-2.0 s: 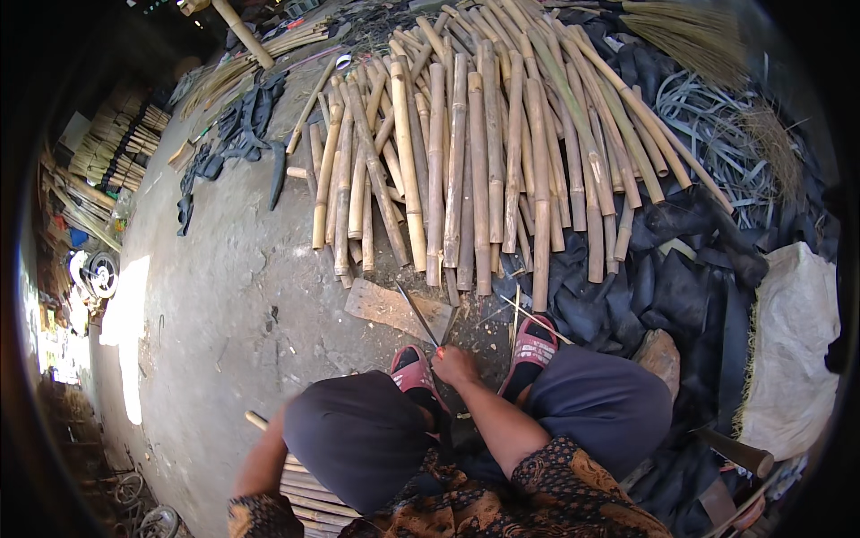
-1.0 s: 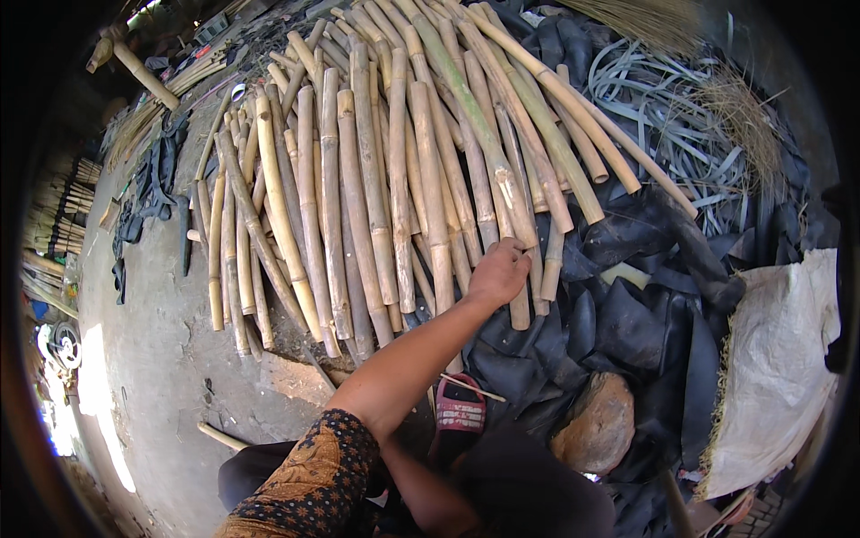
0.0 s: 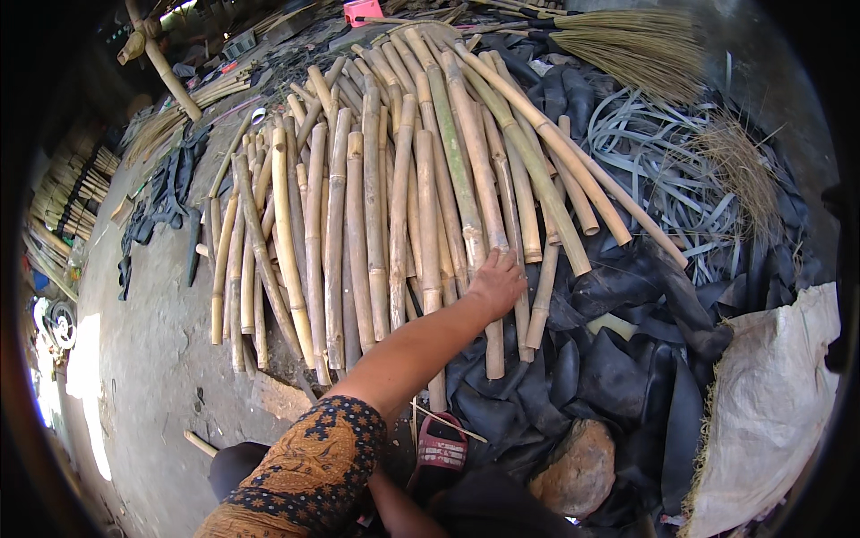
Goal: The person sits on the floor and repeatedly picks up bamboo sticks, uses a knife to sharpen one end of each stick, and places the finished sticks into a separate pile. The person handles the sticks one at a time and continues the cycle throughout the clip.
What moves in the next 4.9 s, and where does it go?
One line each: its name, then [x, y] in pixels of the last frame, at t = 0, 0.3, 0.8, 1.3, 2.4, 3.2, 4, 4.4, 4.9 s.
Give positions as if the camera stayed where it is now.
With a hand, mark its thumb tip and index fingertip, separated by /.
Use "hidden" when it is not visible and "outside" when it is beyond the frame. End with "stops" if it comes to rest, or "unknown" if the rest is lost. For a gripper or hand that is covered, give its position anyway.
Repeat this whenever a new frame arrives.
knife with orange handle: [308, 390] [344, 440] [326, 385] [314, 405] [282, 407] [294, 413] [280, 404] [287, 401] [306, 412]
thick tan bamboo stick: [476, 151] [453, 164] [156, 192] [145, 442] [141, 430] [146, 449] [154, 466] [158, 466] [172, 470]
left hand: [513, 293]/[519, 280] [489, 290]/[496, 280] unknown
right hand: [329, 443]/[337, 439] [333, 445]/[341, 445] [329, 432]/[339, 433] [331, 438]/[347, 439] [298, 440]/[312, 437] [310, 437]/[325, 437] [300, 439]/[315, 436] [310, 435]/[326, 438] [316, 441]/[332, 442]

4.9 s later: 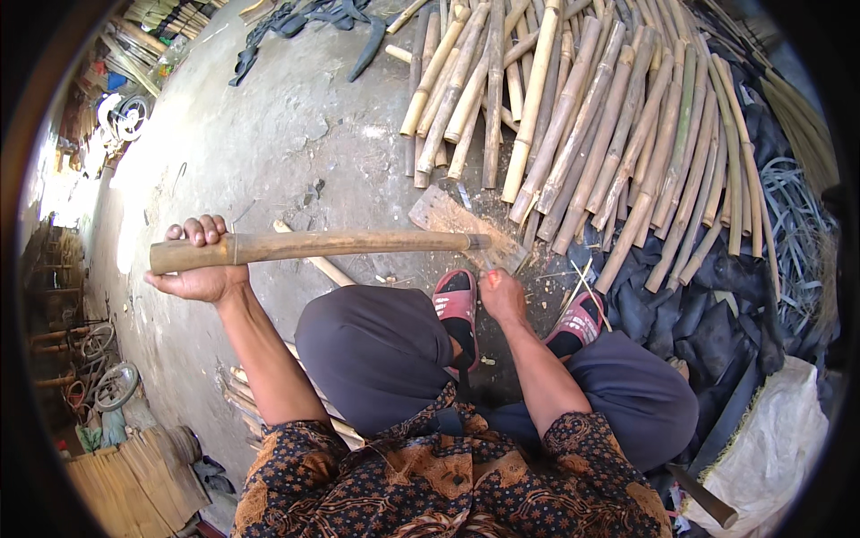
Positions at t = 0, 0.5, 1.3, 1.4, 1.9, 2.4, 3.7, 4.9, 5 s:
knife with orange handle: [478, 239] [477, 239] [462, 239] [452, 243] [481, 248] [496, 255] [454, 109] [485, 244] [487, 247]
thick tan bamboo stick: [325, 243] [326, 256] [334, 263] [332, 264] [334, 266] [309, 249] [409, 184] [353, 155] [353, 169]
left hand: [144, 278]/[179, 237] [144, 297]/[177, 257] [139, 303]/[168, 257] [138, 307]/[170, 260] [141, 294]/[167, 258] [141, 278]/[161, 236] [377, 178]/[346, 130] [381, 157]/[357, 134] [392, 170]/[383, 156]
right hand: [476, 272]/[485, 280] [480, 276]/[489, 281] [476, 282]/[484, 285] [475, 282]/[484, 285] [484, 282]/[492, 289] [496, 282]/[502, 287] [458, 270]/[469, 271] [488, 285]/[497, 289] [495, 292]/[505, 294]

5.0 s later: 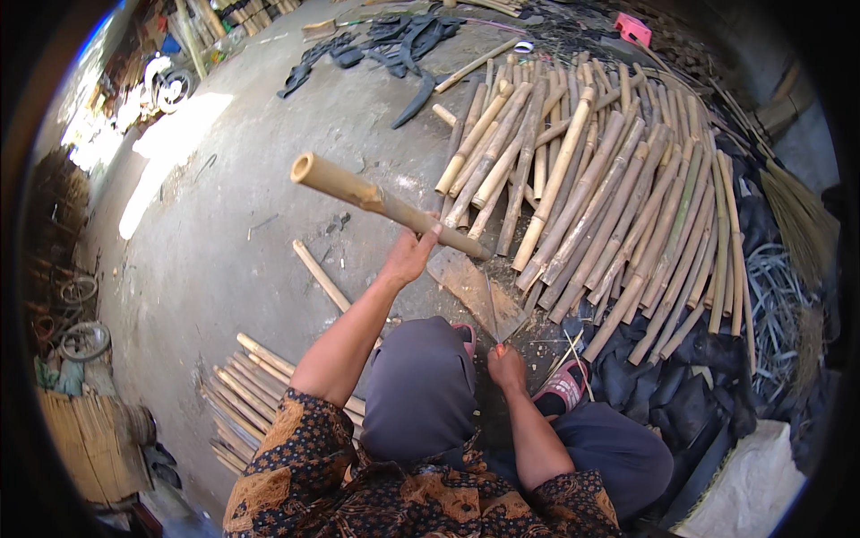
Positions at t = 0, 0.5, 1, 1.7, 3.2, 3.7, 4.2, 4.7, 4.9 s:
knife with orange handle: [492, 307] [498, 302] [503, 307] [500, 282] [678, 301] [677, 302] [641, 278] [515, 301] [555, 313]
thick tan bamboo stick: [396, 210] [303, 295] [355, 333] [282, 427] hidden hidden hidden hidden hidden
pale yellow bamboo stick: [329, 286] [329, 286] [344, 309] [262, 408] hidden hidden hidden hidden hidden
slender gray-brown bamboo stick: hidden hidden hidden hidden [687, 281] [688, 275] [683, 271] [479, 186] [438, 184]
left hand: [432, 220]/[424, 205] [296, 263]/[290, 271] [375, 324]/[343, 332] [293, 408]/[262, 415] [539, 313]/[541, 299] [523, 305]/[520, 291] [596, 237]/[581, 234] [483, 52]/[485, 78] [406, 44]/[417, 60]
right hand: [493, 348]/[500, 352] [497, 350]/[504, 356] [502, 354]/[510, 361] [514, 346]/[523, 351] [651, 335]/[657, 338] [656, 341]/[665, 341] [616, 328]/[627, 328] [526, 364]/[535, 354] [536, 342]/[540, 346]

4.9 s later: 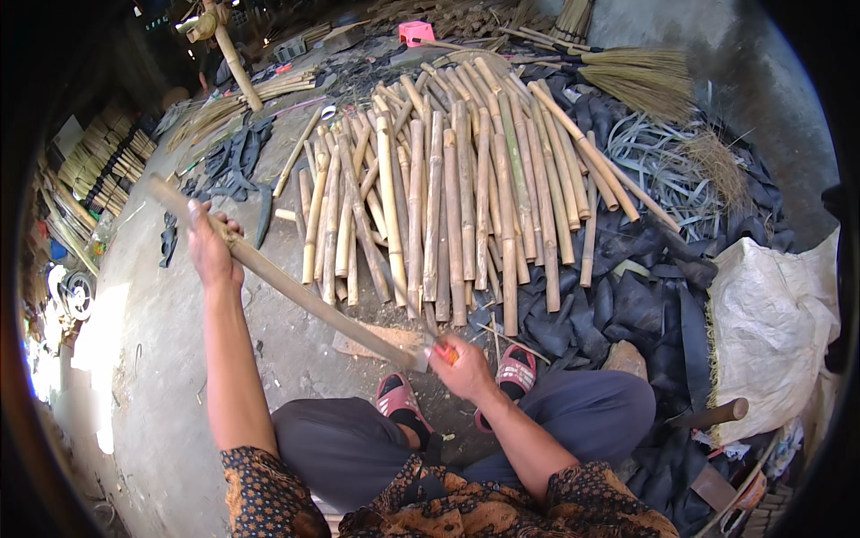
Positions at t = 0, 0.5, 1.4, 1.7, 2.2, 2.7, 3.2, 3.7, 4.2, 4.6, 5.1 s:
knife with orange handle: [430, 323] [384, 285] [301, 289] [312, 297] [303, 327] [364, 345] [292, 340] [263, 367] [288, 354] [249, 375] [306, 345]
slender gray-brown bamboo stick: [285, 284] [263, 316] [278, 375] [280, 375] [280, 374] [278, 365] [285, 384] [292, 391] [289, 393] [278, 396] [280, 387]
left hand: [195, 205]/[212, 206] [152, 298]/[175, 288] [180, 398]/[227, 389] [178, 402]/[227, 393] [170, 414]/[202, 382] [151, 420]/[185, 375] [147, 411]/[189, 402] [158, 442]/[189, 406] [178, 433]/[230, 423] [146, 444]/[189, 419] [150, 443]/[190, 415]
right hand: [428, 355]/[439, 355] [412, 354]/[413, 350] [339, 397]/[352, 391] [351, 389]/[364, 391] [349, 388]/[363, 388] [378, 379]/[388, 380] [333, 398]/[348, 395] [336, 404]/[351, 402] [332, 412]/[347, 403] [319, 426]/[333, 417] [333, 400]/[346, 397]

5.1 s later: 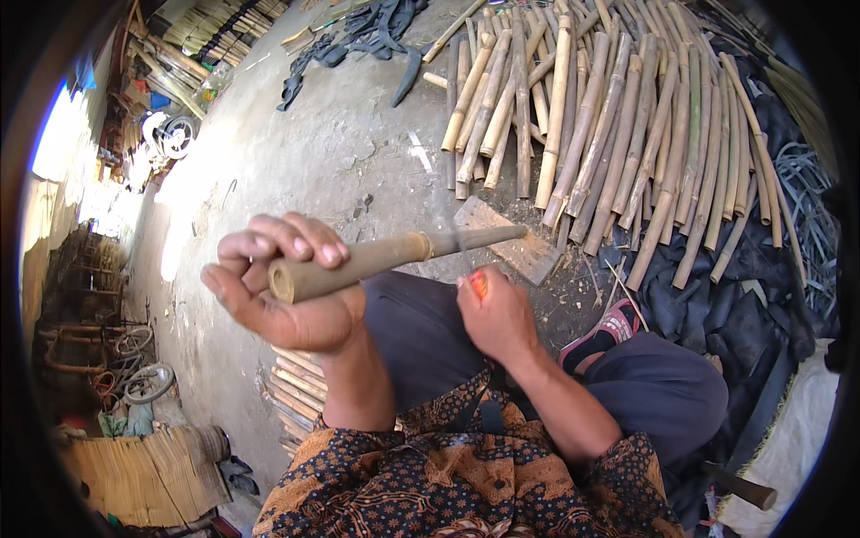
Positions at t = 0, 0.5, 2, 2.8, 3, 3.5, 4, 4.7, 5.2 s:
knife with orange handle: [441, 208] [428, 200] [519, 121] [541, 259] [541, 259] [541, 259] [541, 259] [540, 254] [539, 250]
slender gray-brown bamboo stick: [410, 247] [429, 241] [347, 407] hidden hidden hidden hidden hidden hidden
olive green bamboo stick: [719, 155] [719, 155] [719, 155] [719, 155] [763, 144] [743, 124] outside [262, 282] [378, 183]
left hand: [197, 284]/[269, 255] [199, 256]/[284, 275] [389, 435]/[389, 425] [391, 403]/[387, 397] [405, 368]/[401, 363] [399, 376]/[393, 374] [306, 283]/[312, 271] [172, 291]/[188, 288] [320, 138]/[323, 147]
right hand: [451, 281]/[466, 283] [461, 280]/[477, 285] [538, 180]/[549, 188] [641, 208]/[652, 201] [712, 236]/[717, 238] [713, 231]/[722, 235] [589, 130]/[608, 118] [471, 250]/[468, 219] [559, 302]/[575, 278]

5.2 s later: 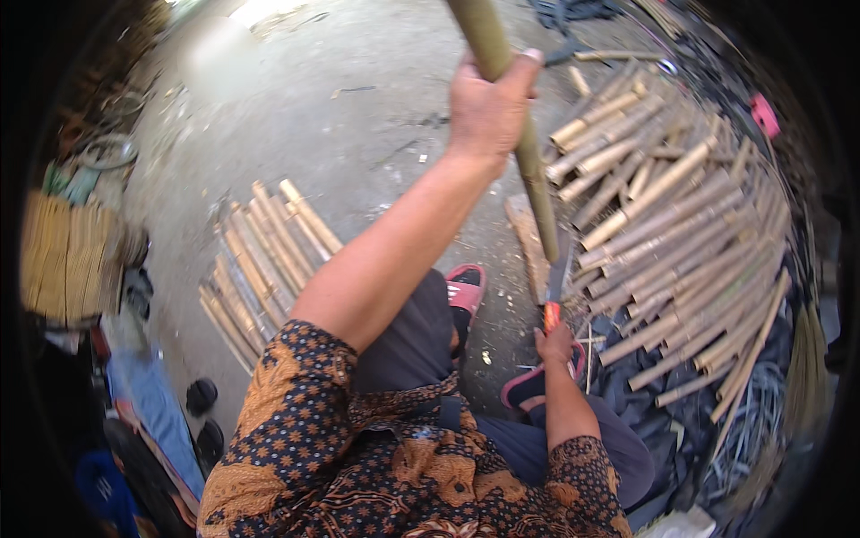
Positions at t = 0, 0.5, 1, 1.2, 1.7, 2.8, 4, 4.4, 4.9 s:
knife with orange handle: [556, 282] [569, 279] [575, 206] [587, 172] [573, 219] [612, 206] [501, 199] [547, 223] [519, 203]
olive green bamboo stick: [521, 134] [542, 130] [565, 189] [587, 219] [596, 235] [607, 232] [572, 279] [606, 311] [557, 239]
left hand: [537, 56]/[520, 62] outside outside/[490, 60] [449, 13]/[492, 111] [465, 26]/[491, 137] [561, 21]/[561, 72] [297, 160]/[358, 171] [295, 212]/[367, 255] [317, 93]/[394, 108]
right hand: [536, 333]/[562, 324] [560, 300]/[552, 310] [538, 287]/[551, 283] [547, 297]/[558, 288] [542, 279]/[548, 285] [551, 290]/[555, 295] [481, 279]/[485, 284] [510, 281]/[511, 286] [492, 285]/[496, 289]

